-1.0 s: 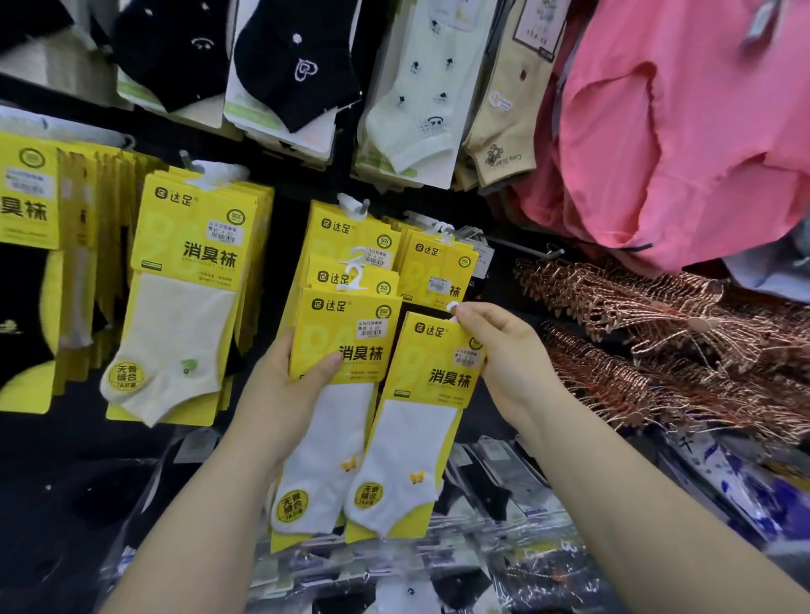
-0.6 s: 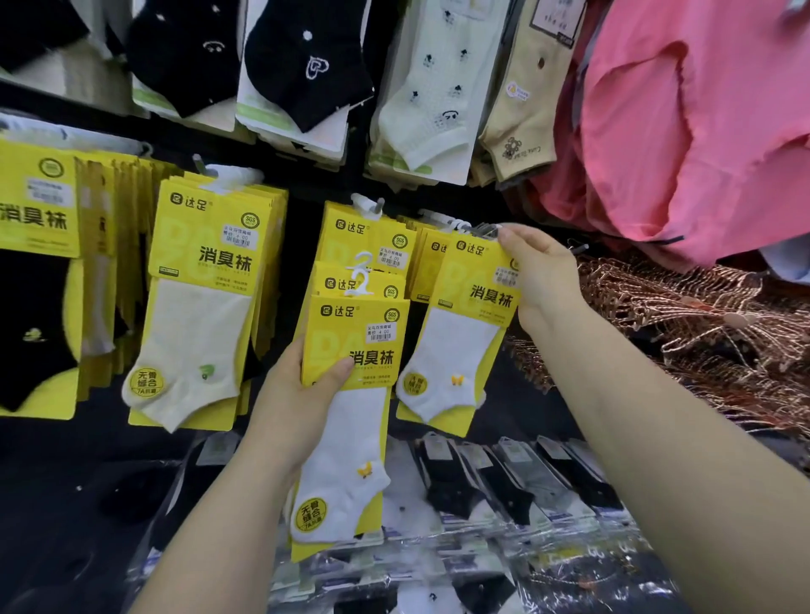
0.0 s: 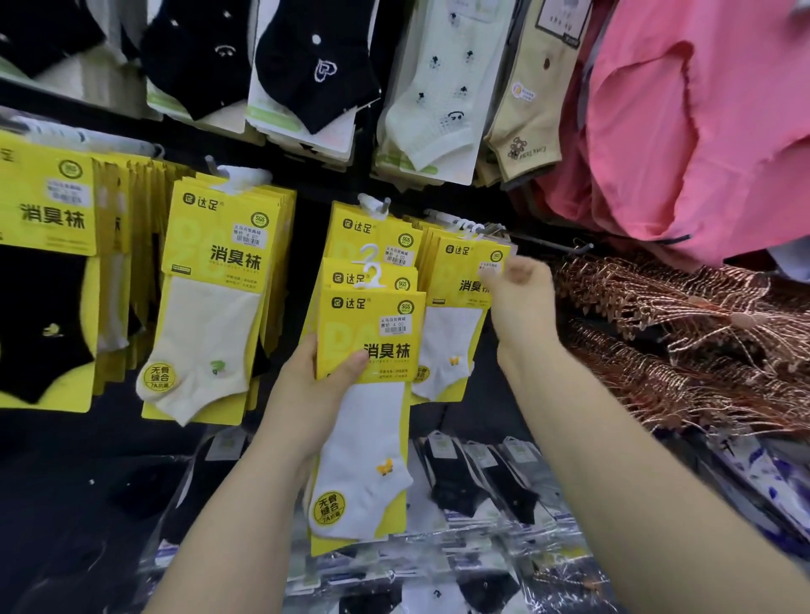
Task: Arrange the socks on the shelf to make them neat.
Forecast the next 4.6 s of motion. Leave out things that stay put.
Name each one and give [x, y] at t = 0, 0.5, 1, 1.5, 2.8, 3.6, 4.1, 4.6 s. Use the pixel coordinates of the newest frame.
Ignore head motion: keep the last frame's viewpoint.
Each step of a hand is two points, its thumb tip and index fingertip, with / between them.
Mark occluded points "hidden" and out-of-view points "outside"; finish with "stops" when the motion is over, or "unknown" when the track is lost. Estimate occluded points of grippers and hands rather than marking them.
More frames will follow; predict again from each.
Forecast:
white butterfly socks on yellow card: [453, 317] [487, 283] [487, 283] [487, 283] hidden hidden hidden hidden
white butterfly socks on yellow card: [363, 415] [437, 435] [448, 441] [416, 440] [454, 322] [427, 319] hidden hidden
cream socks with green motif on yellow card: [361, 277] [386, 409] [391, 427] [379, 391] [366, 408] [478, 349] [458, 326] [480, 257]
cream socks with green motif on yellow card: hidden [386, 289] [402, 290] [416, 299] [362, 270] [348, 387] [376, 390] [433, 390]
left hand: [364, 347]/[358, 329] [403, 362]/[410, 348] [422, 380]/[417, 354] [407, 390]/[411, 361] [360, 340]/[366, 323] [327, 335]/[343, 334] [357, 340]/[367, 350] [399, 362]/[405, 340]
right hand: [479, 272]/[495, 262] [463, 378]/[483, 364] [467, 389]/[497, 340] [477, 358]/[469, 351] [505, 237]/[509, 226] [513, 243]/[500, 247] [479, 250]/[489, 252] [467, 275]/[460, 277]

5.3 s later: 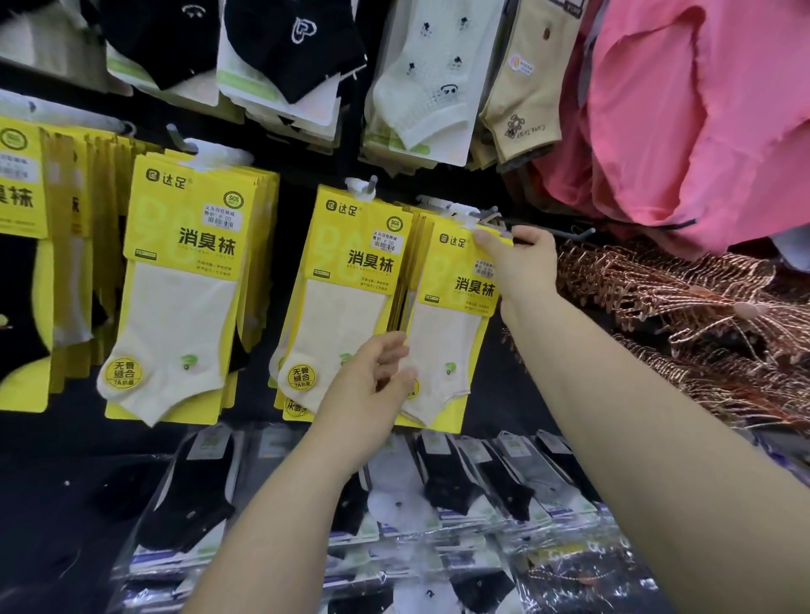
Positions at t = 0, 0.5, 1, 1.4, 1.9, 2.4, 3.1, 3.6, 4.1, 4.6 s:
cream socks with green motif on yellow card: [448, 324] [429, 323] [432, 311] [435, 309] [437, 303] stops
bunch of yellow-carded white socks: [415, 272] [416, 241] [410, 240] [411, 246] [399, 276] stops
bunch of yellow-carded cream socks: [344, 304] [344, 304] [344, 304] [344, 304] [341, 297] [344, 288] stops
thick bunch of yellow-carded cream socks: [184, 289] [184, 289] [184, 289] [184, 289] [184, 289] [184, 289] [184, 289] [196, 290] [200, 292] [183, 277]
bunch of yellow-carded black socks: [25, 266] [25, 266] [25, 266] [25, 266] [25, 266] [25, 266] [25, 266] [25, 266] [25, 266] [41, 276]
left hand: [412, 364]/[409, 326] [444, 276]/[402, 236] [440, 283]/[393, 244] [437, 322]/[434, 261] [343, 295]/[296, 204] [333, 274]/[312, 218] [150, 304]/[132, 232] [187, 231]/[145, 173] [178, 226]/[137, 182] outside
right hand: [472, 229]/[505, 228] [458, 245]/[474, 241] [449, 237]/[467, 244] [448, 284]/[477, 271] [359, 255]/[409, 223] [362, 250]/[393, 230] [267, 296]/[299, 278] [219, 212]/[264, 209] [210, 227]/[272, 234] outside/[97, 226]

